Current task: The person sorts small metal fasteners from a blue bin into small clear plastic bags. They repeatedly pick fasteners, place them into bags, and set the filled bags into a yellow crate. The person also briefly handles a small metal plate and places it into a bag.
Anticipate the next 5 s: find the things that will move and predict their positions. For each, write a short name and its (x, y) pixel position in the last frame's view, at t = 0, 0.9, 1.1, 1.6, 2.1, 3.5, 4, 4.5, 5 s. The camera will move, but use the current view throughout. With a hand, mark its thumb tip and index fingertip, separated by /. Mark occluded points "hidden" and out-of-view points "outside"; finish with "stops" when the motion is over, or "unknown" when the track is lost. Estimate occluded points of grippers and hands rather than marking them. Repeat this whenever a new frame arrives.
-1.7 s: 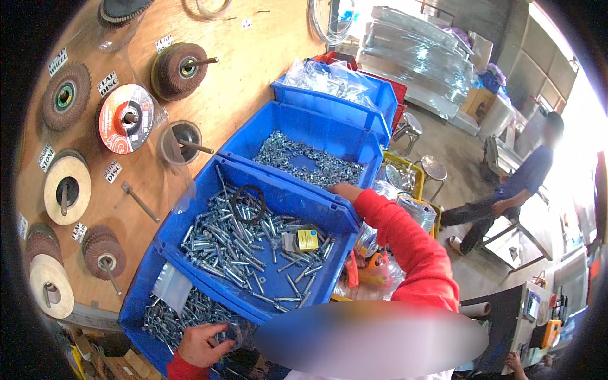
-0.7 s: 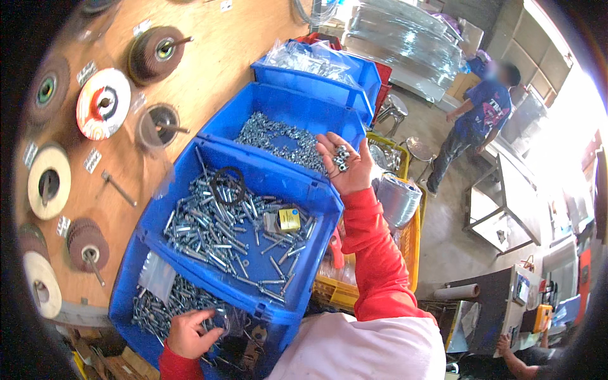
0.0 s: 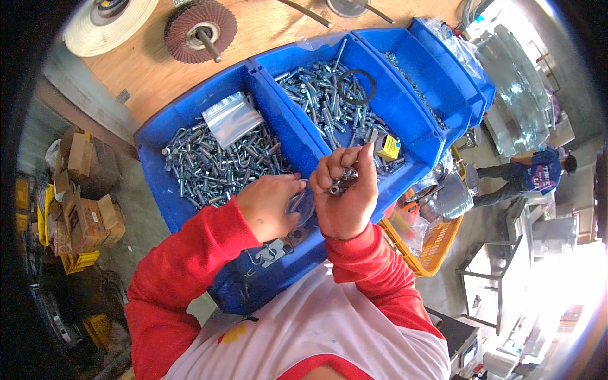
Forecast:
small clear plastic bag: (302, 204) (277, 207) (281, 203) hidden hidden (329, 217) (360, 250) (515, 159) hidden
left hand: (296, 214)/(301, 185) (266, 202)/(273, 191) (264, 205)/(267, 194) (264, 160)/(272, 151) (300, 190)/(297, 175) (292, 196)/(281, 189) (356, 237)/(352, 227) (333, 314)/(331, 303) (317, 340)/(322, 329)
right hand: (375, 148)/(347, 165) (293, 212)/(297, 202) (293, 194)/(299, 188) (316, 179)/(332, 165) (303, 194)/(312, 182) (362, 209)/(357, 205) (362, 258)/(368, 245) (525, 151)/(522, 152) (404, 349)/(382, 344)

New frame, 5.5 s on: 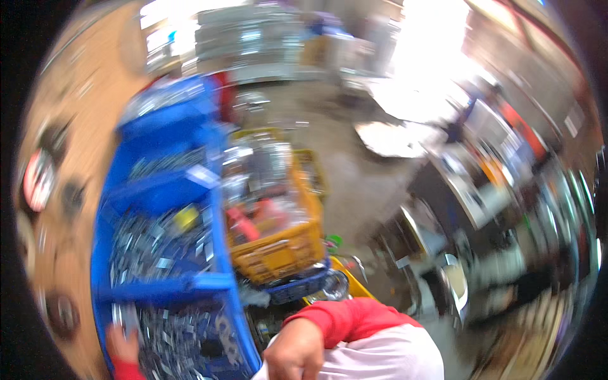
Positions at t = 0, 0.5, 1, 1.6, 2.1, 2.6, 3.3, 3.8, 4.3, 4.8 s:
small clear plastic bag: hidden hidden (169, 340) (197, 303) (181, 311) (168, 316) (181, 322) (180, 332) (183, 319) (181, 300)
left hand: (130, 323)/(126, 324) (115, 304)/(108, 299) (161, 335)/(161, 327) (178, 318)/(186, 308) (169, 321)/(179, 322) (179, 326)/(182, 331) (185, 330)/(183, 334) (179, 329)/(171, 337) (187, 332)/(183, 335) (176, 313)/(175, 300)
right hand: outside outside (181, 359)/(165, 329) (204, 303)/(208, 301) (190, 312)/(192, 297) (187, 336)/(183, 329) (180, 330)/(190, 331) (186, 329)/(192, 326) (195, 320)/(194, 305) (192, 324)/(180, 316)

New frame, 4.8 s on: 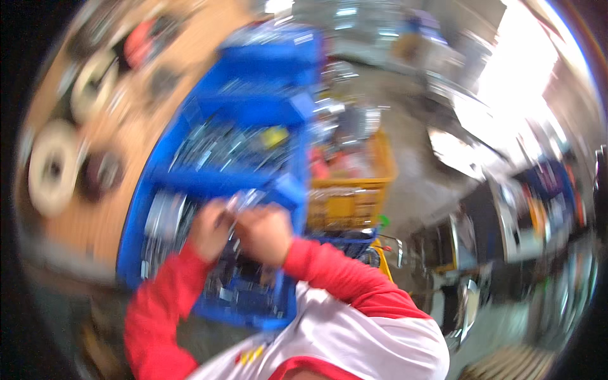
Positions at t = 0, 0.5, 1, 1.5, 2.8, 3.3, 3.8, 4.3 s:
small clear plastic bag: (243, 201) (178, 190) (184, 181) (184, 171) (221, 238) (244, 243) hidden hidden
left hand: (231, 212)/(235, 202) (165, 203)/(168, 181) (155, 190)/(160, 171) (165, 180)/(167, 161) (228, 249)/(229, 228) (245, 258)/(251, 237) (258, 258)/(257, 237) (250, 235)/(250, 213)
right hand: (243, 229)/(234, 216) (212, 205)/(214, 201) (212, 236)/(212, 229) (217, 233)/(213, 223) (232, 238)/(231, 228) (243, 228)/(246, 221) (249, 250)/(255, 240) (252, 239)/(251, 227)

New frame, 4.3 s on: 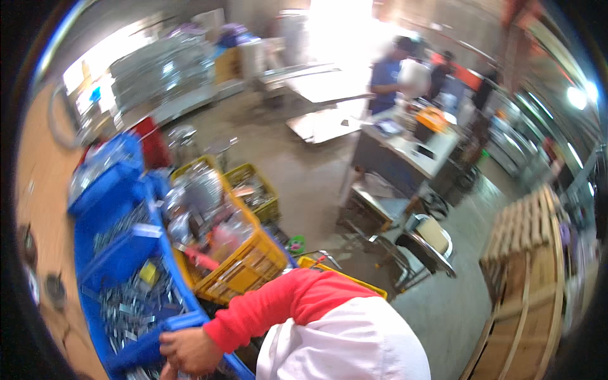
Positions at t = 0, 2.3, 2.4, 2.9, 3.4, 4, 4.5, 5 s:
small clear plastic bag: hidden (180, 356) (183, 356) (178, 359) (176, 359) (190, 374) outside outside
handful of metal hook bolts: hidden (153, 343) (163, 358) (163, 367) (161, 361) hidden hidden hidden
left hand: (193, 371)/(179, 356) (180, 363)/(173, 352) (184, 364)/(177, 354) (185, 364)/(174, 355) (186, 366)/(171, 354) outside/(182, 375) outside outside
right hand: (198, 372)/(190, 364) (143, 333)/(157, 349) (156, 356)/(169, 366) (164, 367)/(160, 362) (164, 357)/(150, 354) (139, 223)/(141, 222) (153, 253)/(146, 253) (132, 211)/(131, 217)

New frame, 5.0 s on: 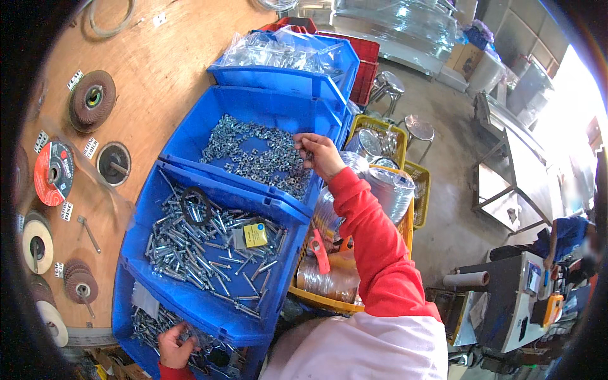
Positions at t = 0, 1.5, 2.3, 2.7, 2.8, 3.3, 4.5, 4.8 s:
small clear plastic bag: (197, 338) hidden (212, 338) (218, 339) (214, 339) hidden (191, 341) (210, 361)
handful of metal nuts: (307, 154) hidden (245, 321) (209, 339) (199, 343) hidden hidden hidden
left hand: (192, 340)/(189, 325) (181, 331)/(179, 317) (207, 347)/(204, 323) (219, 349)/(213, 324) (218, 349)/(214, 326) (205, 344)/(199, 321) (176, 352)/(158, 330) (188, 352)/(185, 340)
right hand: (298, 140)/(291, 142) (281, 161)/(284, 158) (254, 297)/(229, 304) (215, 320)/(205, 334) (205, 329)/(197, 338) (193, 351)/(189, 340) (194, 356)/(185, 348) (197, 361)/(189, 353)

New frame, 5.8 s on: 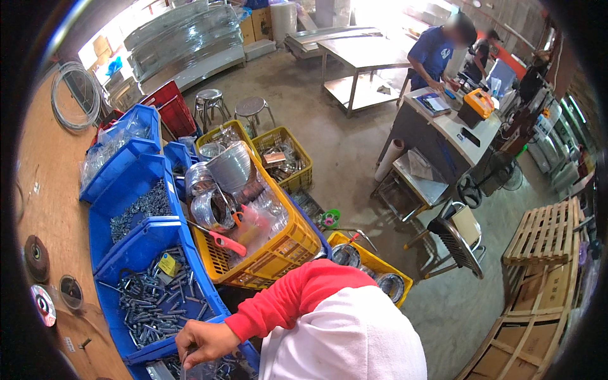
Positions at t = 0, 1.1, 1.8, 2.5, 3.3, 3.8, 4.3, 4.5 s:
small clear plastic bag: (199, 370) (63, 152) hidden hidden hidden hidden hidden hidden
small clear plastic bag: hidden hidden hidden hidden (192, 360) (191, 377) outside outside
left hand: outside (208, 378)/(201, 372) (150, 346)/(144, 342) (177, 364)/(181, 361) (184, 367)/(188, 362) outside outside outside
right hand: (188, 368)/(189, 364) (61, 129)/(64, 121) (167, 338)/(164, 328) (195, 379)/(172, 365) (196, 357)/(198, 349) outside/(207, 374) outside/(213, 378) (214, 379)/(217, 370)

